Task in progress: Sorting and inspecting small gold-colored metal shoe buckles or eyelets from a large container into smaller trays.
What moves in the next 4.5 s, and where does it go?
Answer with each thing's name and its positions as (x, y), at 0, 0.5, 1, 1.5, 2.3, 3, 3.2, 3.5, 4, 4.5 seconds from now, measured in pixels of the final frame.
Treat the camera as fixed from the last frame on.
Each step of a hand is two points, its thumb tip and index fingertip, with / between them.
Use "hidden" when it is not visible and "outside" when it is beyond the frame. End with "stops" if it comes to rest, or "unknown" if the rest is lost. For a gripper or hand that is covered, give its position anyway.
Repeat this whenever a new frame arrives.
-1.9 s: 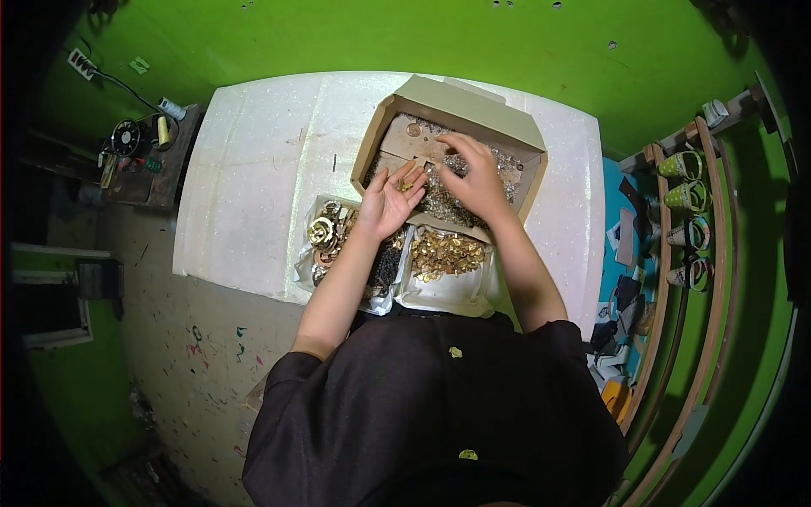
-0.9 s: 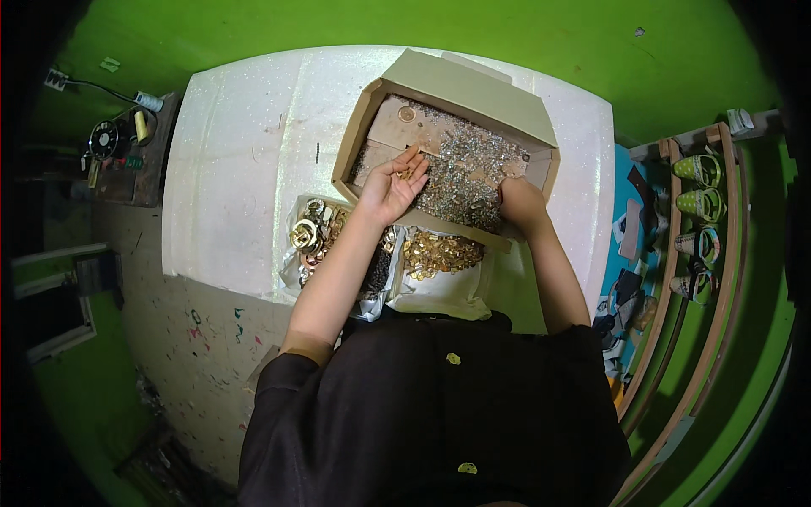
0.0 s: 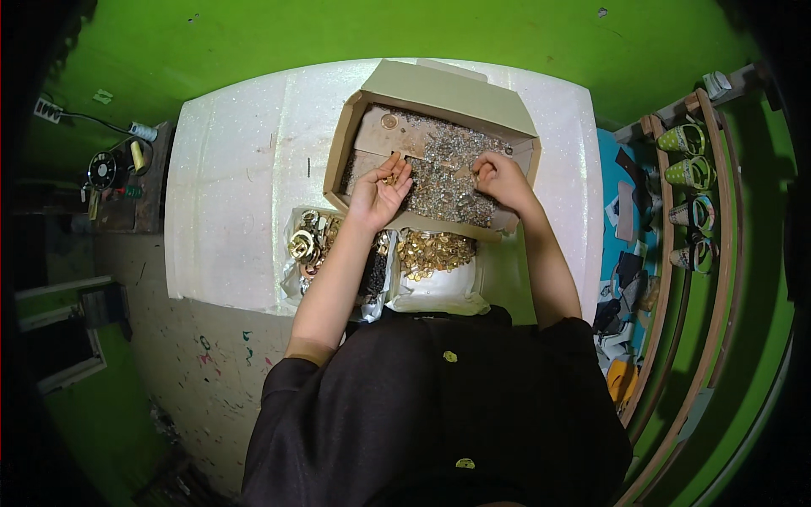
handful of small gold metal pieces: (389, 180) (394, 182) (395, 184) (404, 188) (404, 184) (397, 182) stops
handful of small gold metal pieces: hidden hidden hidden hidden hidden hidden (474, 204) (473, 176) (483, 170) hidden
left hand: (388, 170)/(398, 154) (386, 167)/(405, 158) (386, 162)/(409, 160) (392, 166)/(418, 165) (390, 165)/(417, 161) (385, 163)/(410, 158) stops
right hand: (479, 189)/(479, 178) (426, 179)/(423, 165) (493, 200)/(485, 198) (489, 207)/(487, 204) (486, 208)/(489, 205) (488, 215)/(485, 211) (482, 206)/(480, 204) (476, 183)/(472, 172) (488, 173)/(492, 166) (491, 216)/(485, 214)

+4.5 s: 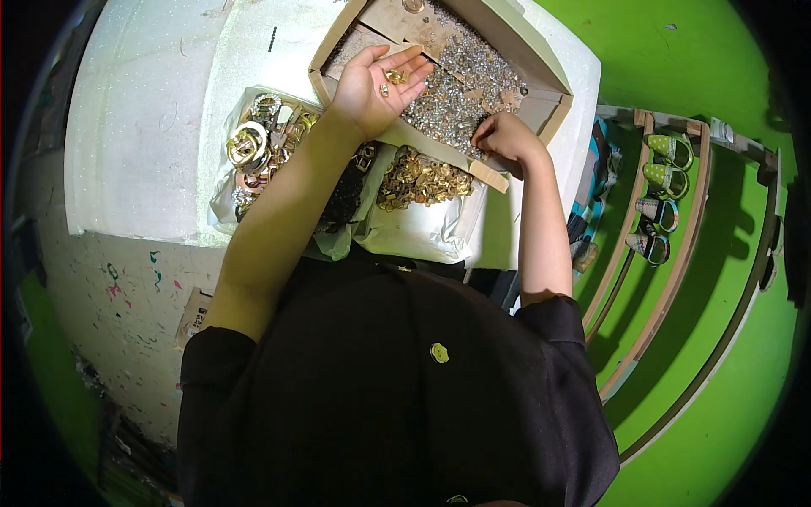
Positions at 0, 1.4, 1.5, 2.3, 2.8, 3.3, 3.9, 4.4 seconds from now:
right hand: (483, 147)/(475, 143) (487, 155)/(483, 153) (489, 154)/(484, 152) (530, 107)/(511, 92) (486, 162)/(479, 159) (479, 149)/(479, 144) (500, 123)/(486, 112) (490, 167)/(469, 161)

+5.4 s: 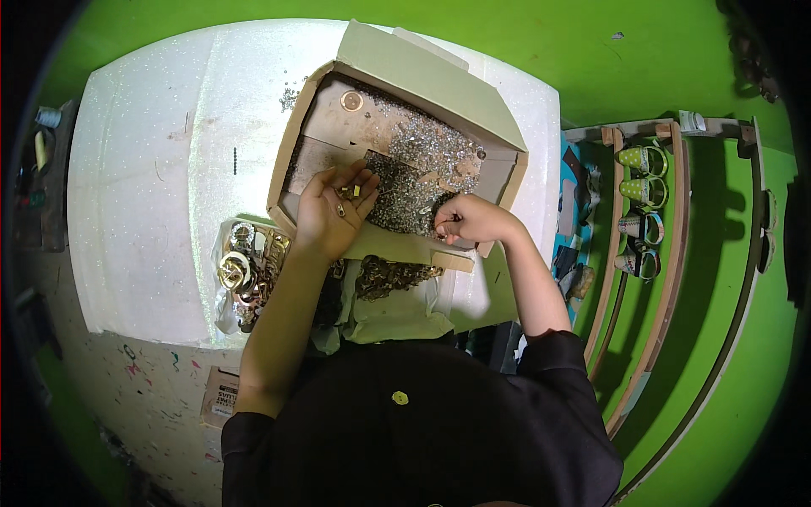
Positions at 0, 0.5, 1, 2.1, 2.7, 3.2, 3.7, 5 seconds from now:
handful of small gold metal pieces: (348, 194) (350, 194) (349, 193) (351, 193) (349, 192) (359, 187) (364, 268) hidden
handful of small gold metal pieces: hidden hidden (474, 181) hidden hidden (437, 190) (449, 275) hidden
left hand: (333, 171)/(359, 165) (336, 171)/(364, 166) (335, 170)/(363, 165) (336, 170)/(366, 164) (337, 170)/(365, 160) (346, 164)/(381, 154) (355, 241)/(390, 240) (325, 209)/(351, 177)
right hand: (454, 235)/(446, 234) (451, 235)/(449, 229) (469, 169)/(471, 176) (460, 183)/(457, 181) (425, 213)/(421, 210) (456, 179)/(424, 168) (457, 282)/(435, 250) (428, 204)/(419, 194)

